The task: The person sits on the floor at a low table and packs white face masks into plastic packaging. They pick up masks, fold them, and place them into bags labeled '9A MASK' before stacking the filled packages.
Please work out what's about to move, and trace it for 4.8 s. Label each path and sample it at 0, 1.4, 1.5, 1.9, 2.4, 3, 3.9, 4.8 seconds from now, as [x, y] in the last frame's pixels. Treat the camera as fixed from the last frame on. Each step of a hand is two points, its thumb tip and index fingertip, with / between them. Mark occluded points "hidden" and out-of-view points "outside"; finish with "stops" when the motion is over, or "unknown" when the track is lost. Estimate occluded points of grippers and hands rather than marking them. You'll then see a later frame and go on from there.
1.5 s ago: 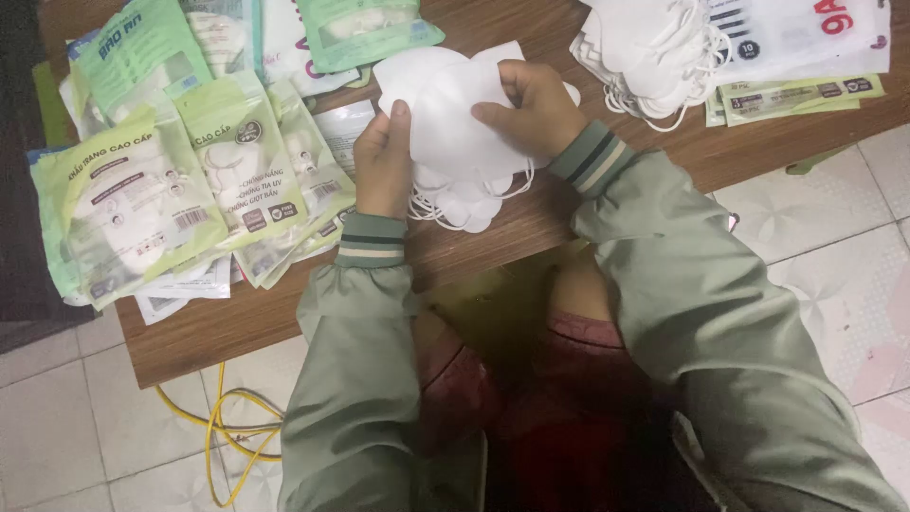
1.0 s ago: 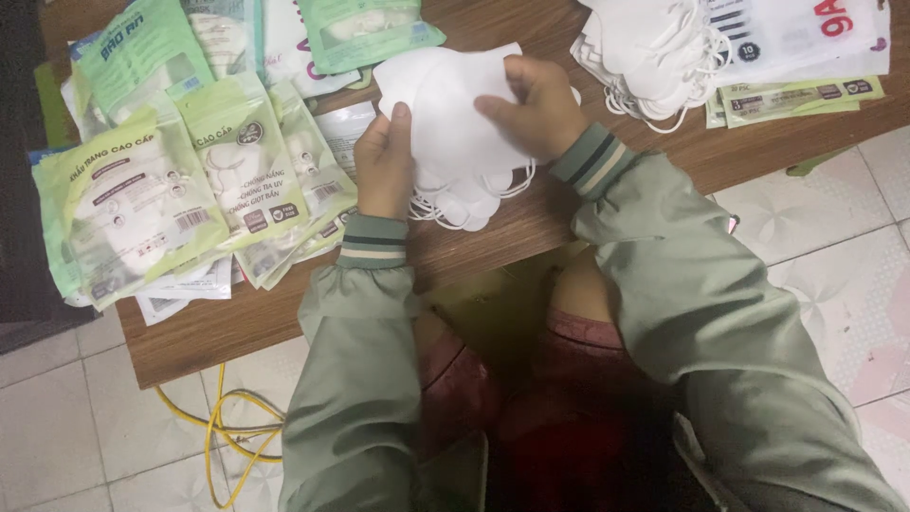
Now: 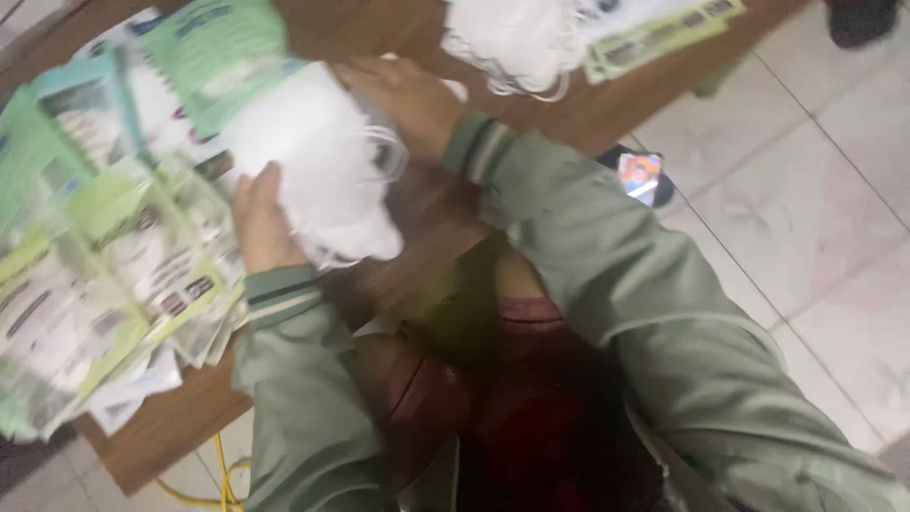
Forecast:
stack of white face masks: [316, 164] [371, 228] [371, 228] [372, 201] [368, 225] [386, 209] [393, 218] [399, 199]
left hand: [275, 156]/[248, 165] [289, 207]/[316, 173] [285, 210]/[319, 176] [311, 198]/[349, 160] [348, 212]/[340, 194] [372, 171]/[365, 151] [353, 175]/[368, 159] [378, 200]/[375, 182]
right hand: [349, 113]/[331, 74] [391, 219]/[384, 164] [369, 230]/[375, 169] [398, 190]/[398, 138] [405, 235]/[379, 193] [367, 193]/[380, 158] [397, 226]/[382, 199] [425, 154]/[430, 127]

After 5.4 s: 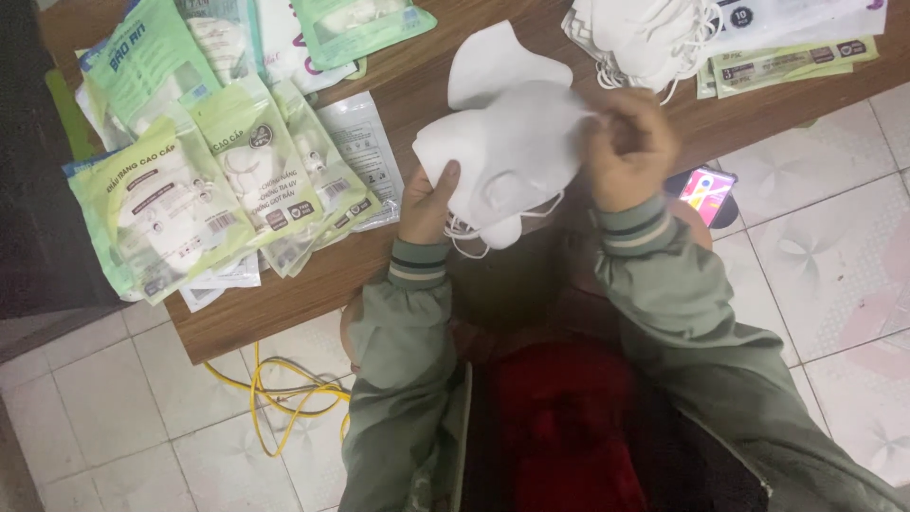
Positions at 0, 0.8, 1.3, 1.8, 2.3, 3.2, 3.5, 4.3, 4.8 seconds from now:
stack of white face masks: [491, 168] [474, 193] [492, 200] [486, 203] [479, 171] [480, 185] stops
left hand: [453, 159]/[459, 149] [569, 171]/[571, 158] [524, 165]/[524, 150] [490, 181]/[489, 166] [469, 153]/[477, 145] [448, 167]/[462, 164] [446, 166]/[462, 164] [441, 143]/[461, 149] [442, 146]/[457, 161]
right hand: [587, 116]/[592, 98] [464, 169]/[463, 99] [501, 139]/[488, 131] [485, 155]/[485, 131] [495, 144]/[503, 124] [503, 158]/[489, 145] [511, 149]/[492, 138] [493, 174]/[488, 161] [504, 169]/[493, 158]

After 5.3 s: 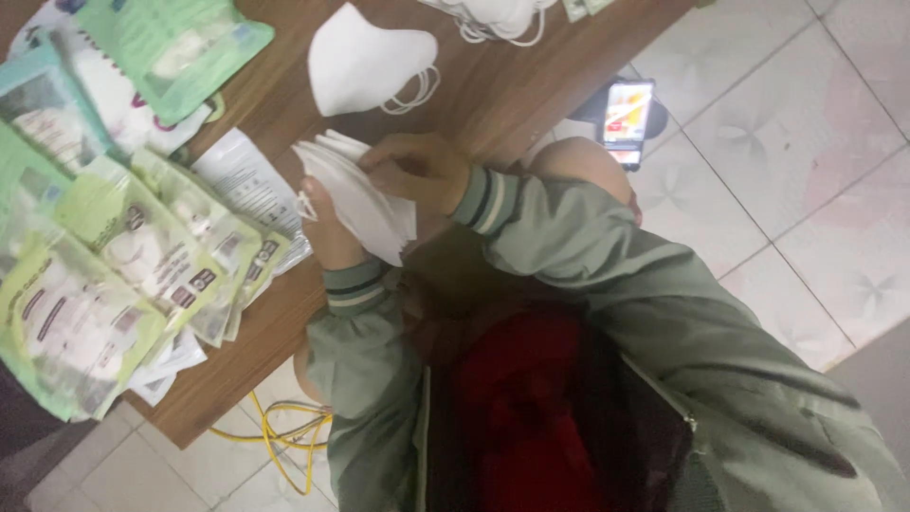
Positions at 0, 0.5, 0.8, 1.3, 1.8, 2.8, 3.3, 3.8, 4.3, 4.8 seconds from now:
left hand: [303, 185]/[333, 180] [308, 182]/[336, 170] [310, 190]/[335, 178] [308, 184]/[336, 170] [311, 184]/[335, 164] [319, 180]/[341, 162] [313, 177]/[335, 161] [312, 180]/[332, 158] [312, 180]/[335, 168] [315, 174]/[339, 167]
right hand: [383, 176]/[363, 163] [375, 183]/[359, 162] [387, 157]/[366, 163] [380, 164]/[355, 141] [375, 183]/[362, 158] [378, 183]/[360, 158] [381, 185]/[360, 158] [382, 185]/[358, 159] [383, 211]/[354, 164] [382, 194]/[355, 161]

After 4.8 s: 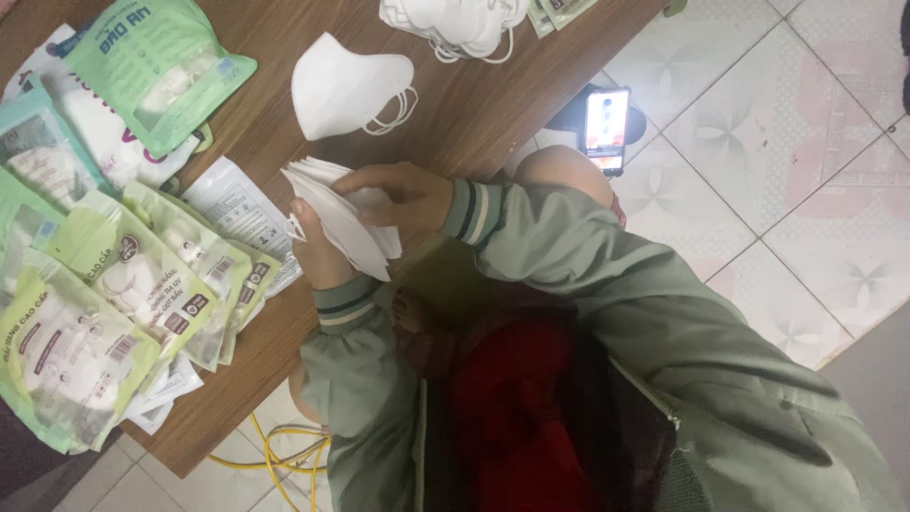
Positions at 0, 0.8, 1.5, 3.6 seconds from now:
left hand: [296, 200]/[321, 192] [303, 204]/[325, 192] [302, 202]/[322, 192] [380, 216]/[385, 241]
right hand: [362, 216]/[334, 185] [359, 202]/[336, 177] [359, 204]/[337, 182] [390, 176]/[386, 138]

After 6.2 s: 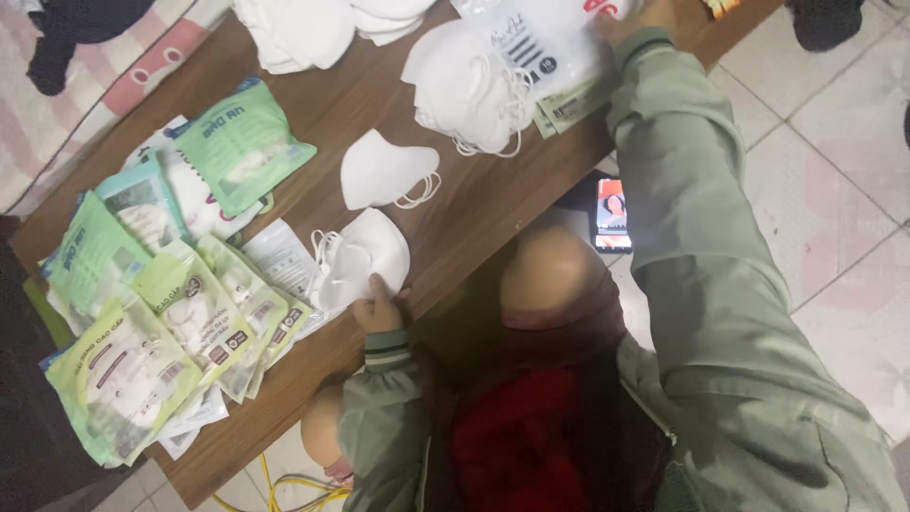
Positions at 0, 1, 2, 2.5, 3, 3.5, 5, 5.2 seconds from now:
stack of white face masks: [360, 262] [367, 263] [376, 275] [414, 224] [447, 191] stops
9A MASK plastic bag: [547, 36] [560, 30] [461, 227] [462, 221] [397, 260] [377, 260] [389, 269] [389, 267]
left hand: [373, 274]/[391, 287] [379, 278]/[391, 304] [427, 288]/[410, 295] [466, 293]/[439, 257] [409, 252]/[397, 228] [455, 256]/[407, 215] [439, 270]/[432, 259] [441, 275]/[432, 257]
right hand: [597, 10]/outside outside [392, 261]/[408, 254] [430, 215]/[440, 205] [451, 191]/[474, 185] [460, 191]/[478, 183] [457, 196]/[482, 206] [459, 193]/[476, 208]

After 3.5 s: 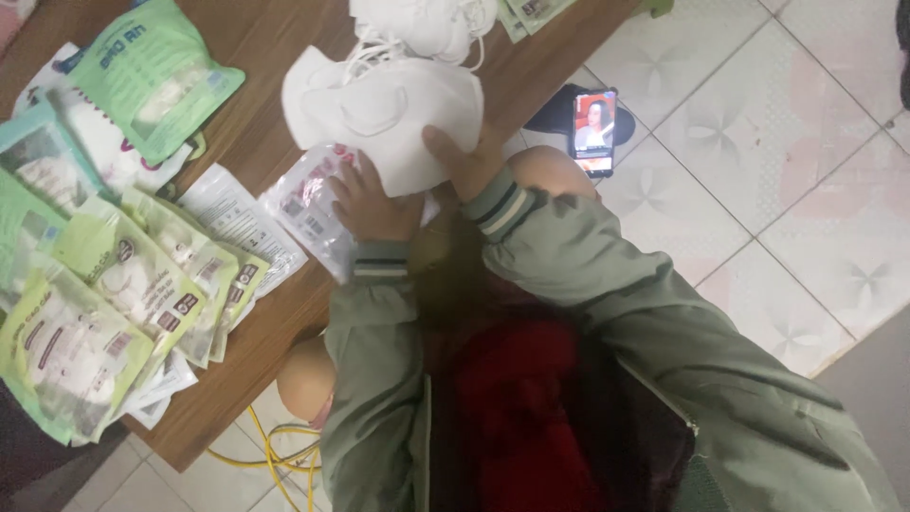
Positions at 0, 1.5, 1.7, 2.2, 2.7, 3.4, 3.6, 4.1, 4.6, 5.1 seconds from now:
stack of white face masks: [398, 121] [399, 123] [401, 120] [366, 205] [370, 200] [381, 225] [386, 214] [378, 234] [364, 209] [364, 202]
9A MASK plastic bag: [330, 206] [345, 215] [345, 213] [329, 219] [314, 208] [315, 204] [313, 203] [328, 211] [318, 216] [355, 212]
left hand: [419, 196]/[358, 150] [403, 213]/[394, 200] [406, 218]/[394, 198] [377, 210]/[375, 204] [354, 215]/[359, 216] [329, 223]/[332, 209] [337, 225]/[334, 209] [348, 217]/[334, 194] [375, 215]/[358, 188] [433, 227]/[435, 200]
right hand: [413, 115]/[437, 105] [410, 121]/[442, 132] [410, 115]/[434, 135] [371, 201]/[380, 194] [388, 183]/[394, 148] [400, 210]/[390, 171] [394, 199]/[385, 160] [394, 228]/[389, 201] [367, 207]/[373, 177] [461, 171]/[466, 160]

